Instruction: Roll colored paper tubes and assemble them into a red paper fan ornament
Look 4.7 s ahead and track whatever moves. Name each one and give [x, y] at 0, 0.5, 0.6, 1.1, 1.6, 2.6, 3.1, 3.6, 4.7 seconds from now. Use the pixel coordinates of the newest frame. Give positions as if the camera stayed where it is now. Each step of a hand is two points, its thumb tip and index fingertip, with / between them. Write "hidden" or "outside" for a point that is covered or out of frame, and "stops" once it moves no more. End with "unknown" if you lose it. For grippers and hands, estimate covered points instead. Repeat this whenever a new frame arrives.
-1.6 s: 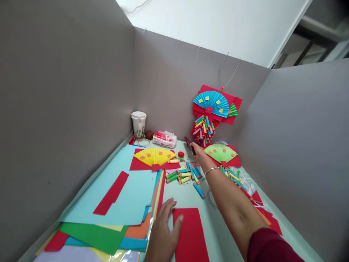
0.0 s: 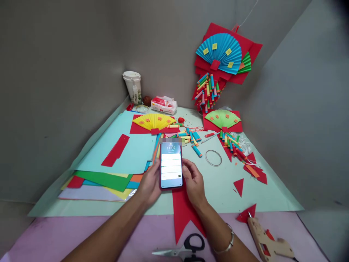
right hand: [184, 167]/[182, 160] [178, 174]/[183, 157] [177, 175]/[182, 156] [178, 176]/[178, 158] [179, 176]/[177, 158] [179, 167]/[177, 163] [176, 171]/[176, 164] [174, 175]/[176, 160] [172, 184]/[177, 156]

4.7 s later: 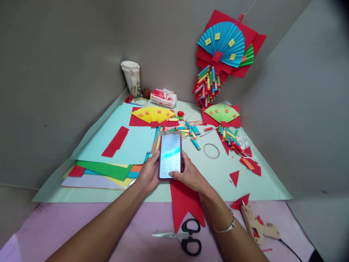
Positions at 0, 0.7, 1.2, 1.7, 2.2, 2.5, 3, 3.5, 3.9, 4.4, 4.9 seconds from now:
right hand: [170, 174]/[175, 148] [177, 163]/[176, 149] [184, 156]/[180, 150] [185, 156]/[181, 153] [184, 156]/[180, 155] [184, 156]/[181, 155] [183, 156]/[180, 154] [184, 157]/[179, 151] [183, 158]/[179, 151] stops

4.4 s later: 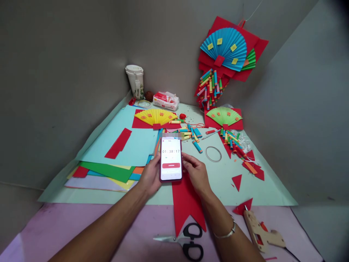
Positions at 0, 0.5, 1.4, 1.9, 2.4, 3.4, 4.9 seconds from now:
smartphone in red case: [171, 158] [171, 157] [169, 161] [193, 119] [190, 112] [195, 112] [195, 112]
red swallowtail paper banner: [187, 198] [187, 198] [187, 198] [187, 198] [187, 198] [187, 198] [194, 189]
left hand: [162, 153]/[170, 150] [161, 152]/[169, 148] [162, 153]/[171, 153] [160, 153]/[170, 154] [161, 154]/[170, 155] [163, 154]/[171, 155] [170, 157]/[170, 157]
right hand: [184, 162]/[180, 153] [184, 162]/[180, 154] [179, 174]/[174, 168] [199, 125]/[198, 124] [198, 110]/[197, 111] [202, 103]/[202, 105] [197, 173]/[198, 168]

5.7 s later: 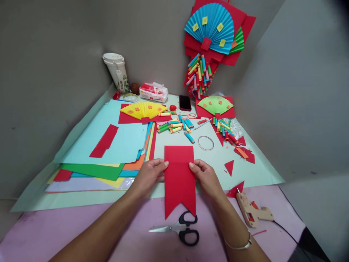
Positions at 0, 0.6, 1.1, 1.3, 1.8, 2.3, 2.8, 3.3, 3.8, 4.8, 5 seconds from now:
red swallowtail paper banner: [179, 178] [180, 178] [179, 180] [178, 179] [178, 180] [175, 185] [171, 186] [171, 189] [170, 189] [171, 188] [173, 183]
left hand: [172, 162]/[170, 168] [172, 161]/[172, 167] [172, 160]/[170, 168] [172, 161]/[170, 169] [173, 162]/[169, 168] [164, 156]/[162, 157] [159, 154]/[158, 156] [158, 156]/[155, 158] [158, 155]/[156, 158] [160, 154]/[160, 158] [169, 159]/[170, 162]
right hand: [189, 163]/[189, 168] [189, 163]/[194, 173] [188, 165]/[190, 173] [188, 165]/[190, 172] [187, 166]/[189, 173] [184, 170]/[188, 178] [182, 174]/[184, 180] [182, 177]/[182, 183] [180, 176]/[184, 183] [180, 173]/[183, 181] [184, 169]/[185, 175]

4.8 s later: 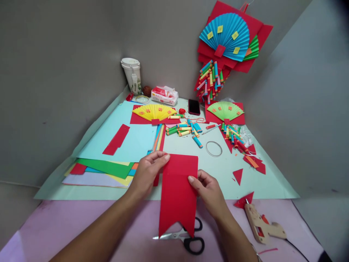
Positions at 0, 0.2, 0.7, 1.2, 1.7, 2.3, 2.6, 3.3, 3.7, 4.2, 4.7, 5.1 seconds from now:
red swallowtail paper banner: [179, 191] [181, 186] [184, 185] [182, 178] [182, 176] [182, 176] [181, 175] [181, 174] [180, 177] [185, 173] [184, 176] [184, 176]
left hand: [171, 155]/[170, 159] [179, 162]/[179, 164] [182, 166]/[182, 168] [177, 160]/[177, 159] [177, 159]/[177, 158] [173, 157]/[177, 160] [173, 157]/[174, 159] [173, 155]/[176, 158] [174, 157]/[176, 160] [175, 161]/[171, 154] [179, 176]/[182, 163] [176, 178]/[181, 165]
right hand: [189, 176]/[192, 184] [193, 172]/[193, 178] [194, 171]/[192, 173] [205, 164]/[194, 174] [193, 171]/[195, 179] [194, 171]/[195, 180] [195, 170]/[195, 181] [192, 173]/[192, 182] [191, 172]/[192, 181] [195, 167]/[194, 174] [200, 163]/[199, 156] [189, 129]/[185, 127]

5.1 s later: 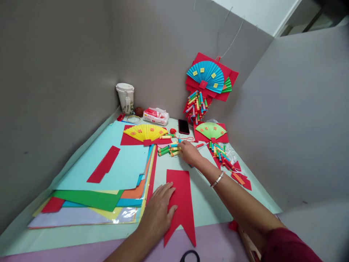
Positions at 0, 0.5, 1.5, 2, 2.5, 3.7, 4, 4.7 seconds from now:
pink paper piece with blue edges: hidden hidden [162, 148] [162, 148] [159, 148] [166, 179] [165, 184] [167, 186]
left hand: [171, 205]/[176, 189] [171, 207]/[175, 192] [171, 205]/[175, 193] [170, 207]/[175, 194] [170, 206]/[175, 194] [165, 185]/[164, 189] [166, 185]/[167, 193] [167, 187]/[166, 196]
right hand: [182, 150]/[178, 148] [181, 152]/[171, 143] [174, 147]/[171, 143] [164, 145]/[164, 142] [165, 147]/[164, 148] [167, 176]/[164, 175] [164, 139]/[164, 136] [158, 145]/[158, 138]

